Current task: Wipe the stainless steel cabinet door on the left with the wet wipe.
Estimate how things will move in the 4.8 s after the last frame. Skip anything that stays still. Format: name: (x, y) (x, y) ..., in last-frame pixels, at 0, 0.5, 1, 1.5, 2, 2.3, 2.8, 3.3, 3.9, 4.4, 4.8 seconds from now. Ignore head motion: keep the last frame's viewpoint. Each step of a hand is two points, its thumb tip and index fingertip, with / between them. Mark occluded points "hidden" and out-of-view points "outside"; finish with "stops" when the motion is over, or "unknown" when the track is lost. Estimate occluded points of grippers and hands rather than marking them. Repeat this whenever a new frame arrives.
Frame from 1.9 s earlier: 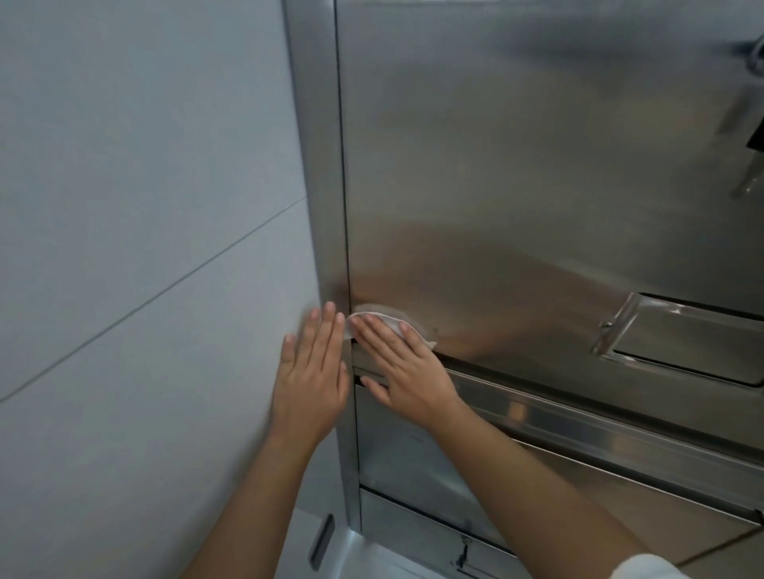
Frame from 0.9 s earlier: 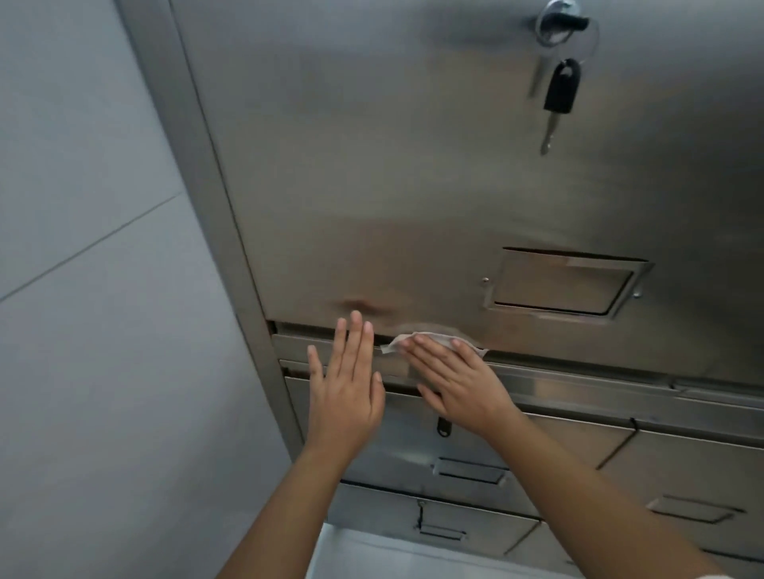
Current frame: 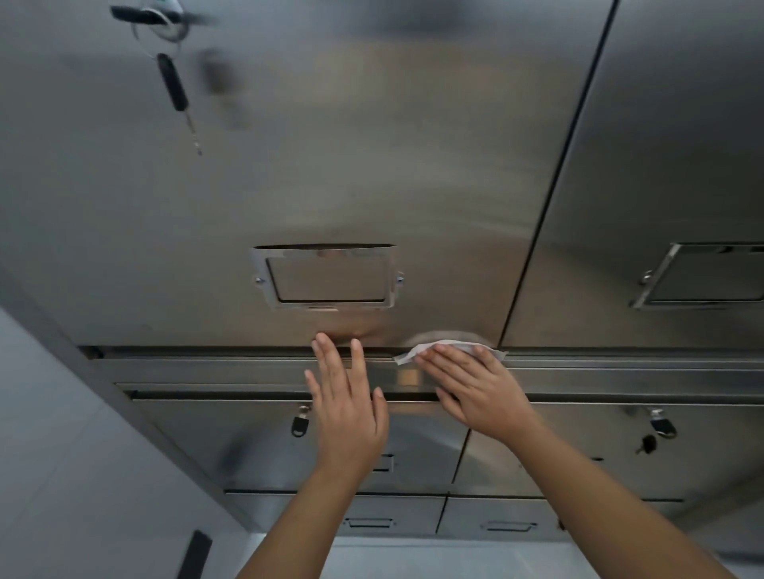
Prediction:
white wet wipe: (451, 350) (541, 352) (550, 353) (543, 379) (526, 382) (526, 379) (533, 384) (521, 380) (503, 380) (517, 385) (543, 386)
left hand: (372, 385)/(349, 339) (482, 394)/(474, 341) (503, 403)/(495, 350) (489, 412)/(486, 362) (492, 398)/(488, 358) (485, 391)/(490, 360) (479, 394)/(482, 361) (473, 394)/(476, 362) (463, 402)/(459, 368) stops
right hand: (435, 379)/(418, 346) (526, 387)/(521, 346) (551, 393)/(553, 348) (534, 444)/(525, 393) (507, 411)/(516, 376) (497, 400)/(517, 375) (508, 398)/(538, 372) (495, 405)/(514, 369) (480, 406)/(493, 372) (490, 407)/(513, 373) (510, 407)/(537, 371)

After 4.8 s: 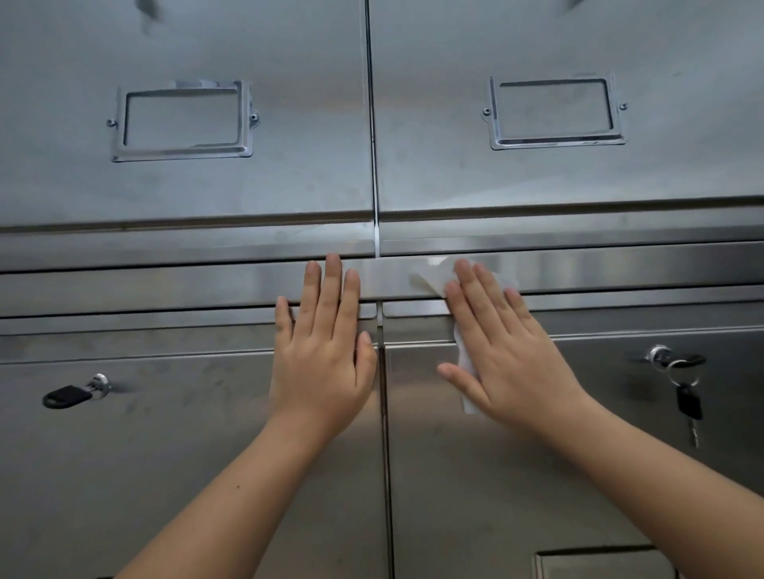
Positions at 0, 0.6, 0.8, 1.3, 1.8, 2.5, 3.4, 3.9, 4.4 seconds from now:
white wet wipe: (463, 293) (516, 283) (531, 273) (570, 249) (680, 242) (731, 254) outside outside (746, 319)
left hand: (361, 329)/(344, 269) (359, 329)/(345, 269) (410, 338)/(403, 276) (492, 315)/(482, 259) (565, 304)/(557, 245) (607, 305)/(591, 248) stops
right hand: (432, 350)/(450, 280) (482, 333)/(504, 273) (469, 336)/(507, 267) (517, 328)/(553, 237) (633, 305)/(662, 225) (692, 312)/(717, 243) outside (751, 330)/outside (717, 360)/(718, 310)

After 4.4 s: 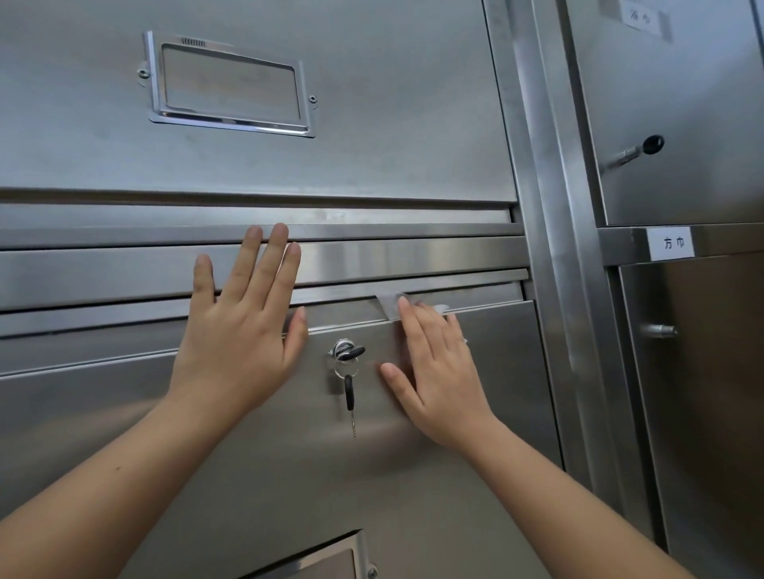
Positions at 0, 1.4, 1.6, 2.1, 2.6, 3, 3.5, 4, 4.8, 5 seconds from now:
white wet wipe: (412, 309) (493, 305) (491, 304) (509, 302) (485, 334) (410, 328) (361, 353) (212, 377) (152, 379) (175, 380)
left hand: (296, 302)/(284, 245) (298, 304)/(286, 245) (298, 304)/(286, 245) (297, 304)/(285, 244) (291, 304)/(284, 246) (279, 311)/(284, 248) (120, 355)/(123, 276) outside outside outside
right hand: (382, 350)/(403, 301) (469, 330)/(479, 302) (456, 326)/(470, 306) (488, 321)/(494, 302) (427, 329)/(440, 313) (359, 334)/(372, 320) (234, 354)/(280, 335) (26, 411)/(111, 374) outside/(57, 364) (11, 415)/(93, 360)

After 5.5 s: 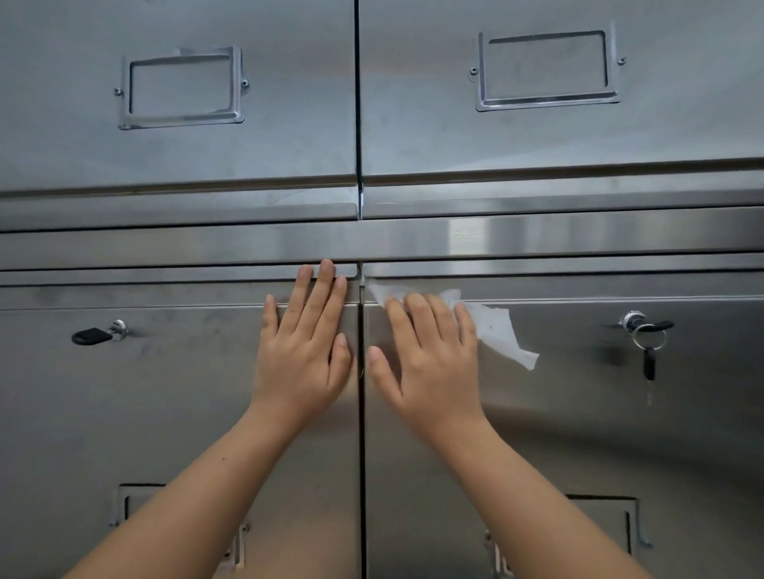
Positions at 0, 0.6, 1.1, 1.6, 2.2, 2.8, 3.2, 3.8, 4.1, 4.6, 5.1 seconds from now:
white wet wipe: (473, 320) (469, 323) (445, 327) (331, 293) (337, 290) (325, 297) (338, 296) (270, 290) (224, 283) (158, 260) (62, 241)
left hand: (340, 330)/(336, 275) (340, 331)/(333, 273) (328, 336)/(318, 272) (216, 324)/(220, 262) (219, 316)/(211, 258) (220, 319)/(216, 261) (211, 318)/(210, 260) (124, 323)/(109, 259) (55, 320)/(47, 268) (42, 347)/(24, 301) (20, 349)/outside
right hand: (378, 336)/(399, 302) (382, 339)/(400, 301) (369, 328)/(398, 296) (269, 320)/(296, 262) (271, 319)/(303, 259) (239, 326)/(270, 269) (252, 319)/(282, 264) (199, 325)/(219, 274) (153, 320)/(171, 267) (100, 306)/(99, 271) (43, 308)/outside

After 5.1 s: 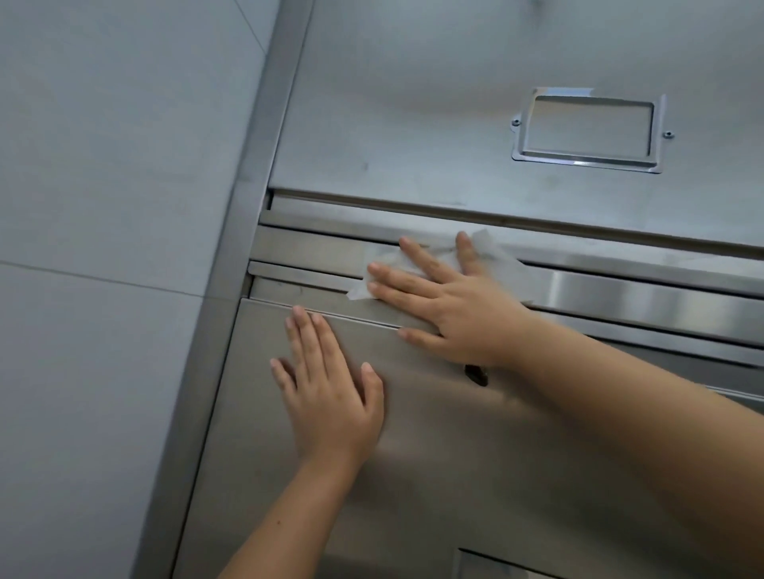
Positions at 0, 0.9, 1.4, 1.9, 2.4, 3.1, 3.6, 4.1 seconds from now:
white wet wipe: (448, 263) (320, 240) (510, 262) (739, 300) outside outside outside outside
left hand: (361, 363)/(314, 320) (338, 370)/(306, 329) (358, 367)/(332, 319) (648, 425)/(653, 344) (649, 412)/(634, 342) (651, 411)/(633, 342) (641, 411)/(619, 342) (629, 415)/(620, 344)
right hand: (397, 326)/(371, 275) (291, 292)/(256, 258) (480, 320)/(441, 285) (676, 356)/(637, 302) (746, 422)/outside (737, 436)/(733, 376) (732, 425)/(735, 386) (692, 422)/(702, 373)

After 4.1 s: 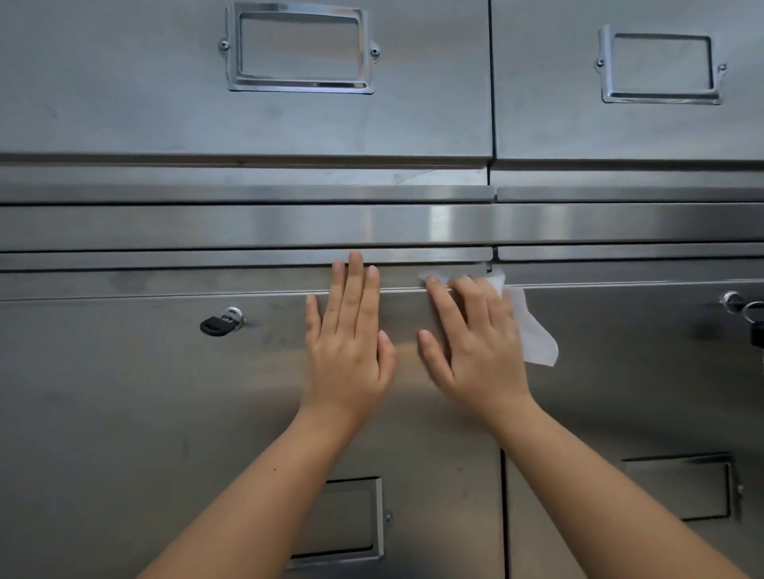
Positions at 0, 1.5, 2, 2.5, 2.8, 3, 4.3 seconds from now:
white wet wipe: (511, 307) (423, 313) (364, 310) (342, 307) (310, 309) (358, 305) (200, 300)
left hand: (374, 328)/(362, 265) (315, 383)/(305, 325) (192, 376)/(164, 311) (178, 380)/(162, 318) (177, 379)/(161, 316) (177, 380)/(164, 317) (61, 391)/(45, 332)
right hand: (426, 320)/(440, 276) (340, 325)/(371, 282) (283, 325)/(312, 281) (270, 332)/(278, 284) (238, 335)/(242, 287) (288, 329)/(292, 287) (74, 349)/(124, 272)

